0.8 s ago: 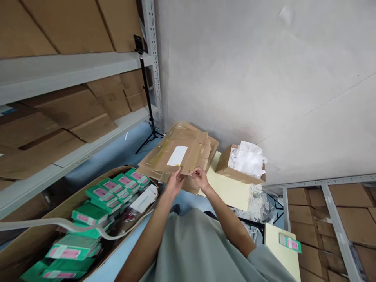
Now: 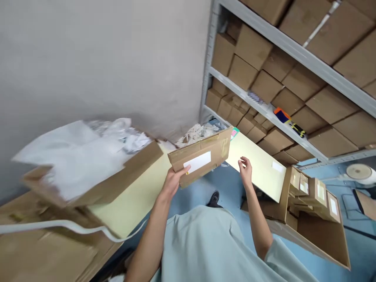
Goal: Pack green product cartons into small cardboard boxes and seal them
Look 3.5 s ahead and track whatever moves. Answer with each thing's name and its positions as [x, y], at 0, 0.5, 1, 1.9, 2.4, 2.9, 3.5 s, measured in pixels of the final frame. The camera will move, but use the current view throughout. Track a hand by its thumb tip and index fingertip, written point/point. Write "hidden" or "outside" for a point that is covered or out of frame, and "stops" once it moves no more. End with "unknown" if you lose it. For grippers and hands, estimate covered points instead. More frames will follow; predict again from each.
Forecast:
small brown cardboard box with white label: [201, 157] [250, 152] [252, 151] [257, 148] stops
left hand: [192, 166]/[187, 162] [241, 146]/[236, 143] [244, 144]/[242, 139] [248, 143]/[247, 144] [252, 149]/[250, 142] [252, 147]/[249, 146] [252, 144]/[250, 143]
right hand: [239, 161]/[240, 158] [265, 159]/[265, 160] [263, 160]/[264, 160] [265, 157]/[265, 153] [259, 158]/[259, 157] [264, 155]/[263, 156] [264, 154]/[264, 155]

